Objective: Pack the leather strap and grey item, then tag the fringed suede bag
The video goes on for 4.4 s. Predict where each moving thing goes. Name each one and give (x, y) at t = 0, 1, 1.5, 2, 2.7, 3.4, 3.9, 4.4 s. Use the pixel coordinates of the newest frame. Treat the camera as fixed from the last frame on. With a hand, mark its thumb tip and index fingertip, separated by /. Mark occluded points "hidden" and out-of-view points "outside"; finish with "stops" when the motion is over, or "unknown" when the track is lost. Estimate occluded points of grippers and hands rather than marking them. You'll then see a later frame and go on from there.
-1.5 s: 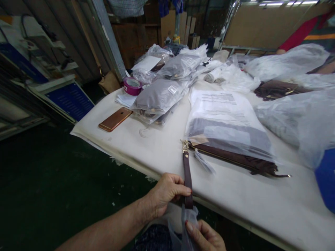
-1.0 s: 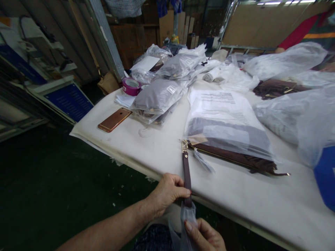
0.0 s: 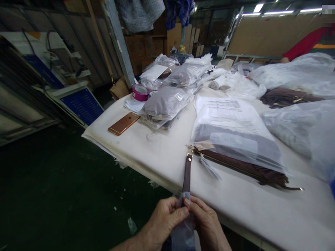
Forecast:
brown leather wrist strap: (187, 183) (180, 177) (179, 176) (176, 176) (174, 176) (177, 183) (180, 186) (175, 188)
narrow clear plastic sleeve: (183, 227) (171, 204) (169, 196) (168, 190) (164, 191) (171, 198) (175, 198) (170, 197)
left hand: (191, 208)/(188, 214) (184, 182)/(179, 183) (185, 178)/(178, 179) (188, 164)/(183, 165) (182, 157)/(182, 159) (182, 166)/(177, 169) (190, 167)/(188, 171) (187, 169)/(183, 172)
right hand: (185, 199)/(181, 201) (179, 173)/(183, 181) (186, 155)/(191, 162) (187, 159)/(191, 163) (188, 153)/(193, 161) (192, 156)/(196, 164) (194, 157)/(195, 166) (191, 157)/(192, 163)

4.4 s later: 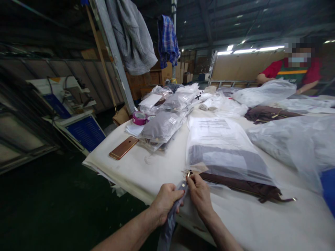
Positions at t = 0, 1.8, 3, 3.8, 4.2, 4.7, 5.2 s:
brown leather wrist strap: (173, 211) (176, 208) (173, 214) (180, 206) (177, 210) (180, 188) (182, 188)
narrow clear plastic sleeve: (170, 222) (174, 217) (170, 221) (177, 215) (173, 218) (180, 189) (181, 188)
right hand: (187, 176)/(188, 182) (191, 177)/(187, 174) (193, 173)/(189, 174) (193, 173)/(190, 174) (195, 173)/(191, 174) outside outside

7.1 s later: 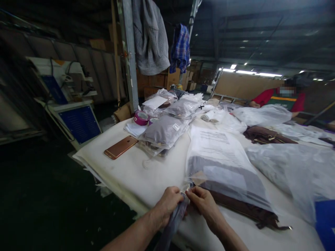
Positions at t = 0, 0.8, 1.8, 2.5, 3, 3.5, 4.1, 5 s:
brown leather wrist strap: (176, 217) (173, 228) (178, 225) (181, 229) (180, 234) (183, 232) (212, 208) (215, 194)
narrow clear plastic sleeve: (173, 224) (171, 234) (177, 236) (179, 239) (178, 243) (181, 243) (216, 210) (218, 196)
left hand: (184, 202)/(186, 197) (186, 191)/(185, 199) (185, 193)/(186, 195) unknown
right hand: (185, 191)/(189, 198) (192, 200)/(192, 196) (186, 196)/(189, 198) (187, 197)/(184, 203) (189, 198)/(184, 201) (194, 205)/(187, 206) (224, 217)/(217, 203) (230, 199)/(221, 193)

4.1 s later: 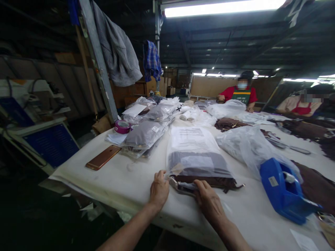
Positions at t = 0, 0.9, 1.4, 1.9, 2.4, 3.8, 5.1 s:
brown leather wrist strap: (189, 188) (191, 177) (193, 170) (193, 169) (193, 172) hidden hidden
narrow clear plastic sleeve: (192, 188) (194, 177) (195, 171) (195, 170) (195, 173) hidden hidden
brown fringed suede bag: (200, 170) (200, 166) (201, 163) (201, 163) (201, 164) (187, 170) (186, 168)
large translucent plastic bag: (197, 157) (197, 155) (198, 154) (197, 155) (197, 155) hidden (178, 166)
left hand: (166, 183)/(167, 174) (167, 168)/(168, 171) (171, 165)/(169, 166) unknown
right hand: (198, 191)/(193, 183) (202, 177)/(196, 174) (202, 172)/(196, 168) (203, 171)/(196, 166) (206, 174)/(198, 169) (189, 183)/(184, 179) (227, 175)/(222, 173)

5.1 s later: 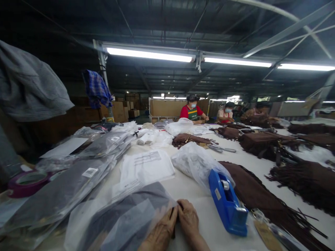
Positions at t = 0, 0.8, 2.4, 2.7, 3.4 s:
brown fringed suede bag: (131, 220) (128, 226) (138, 217) (133, 222) (137, 218)
large translucent plastic bag: (124, 219) (122, 225) (138, 227) (136, 229) (141, 229)
left hand: (165, 222)/(176, 207) (171, 224)/(177, 221) (171, 225)/(175, 214) outside/(167, 248) (125, 250)/(132, 245)
right hand: (180, 205)/(175, 204) (179, 203)/(177, 203) outside outside/(194, 250) outside

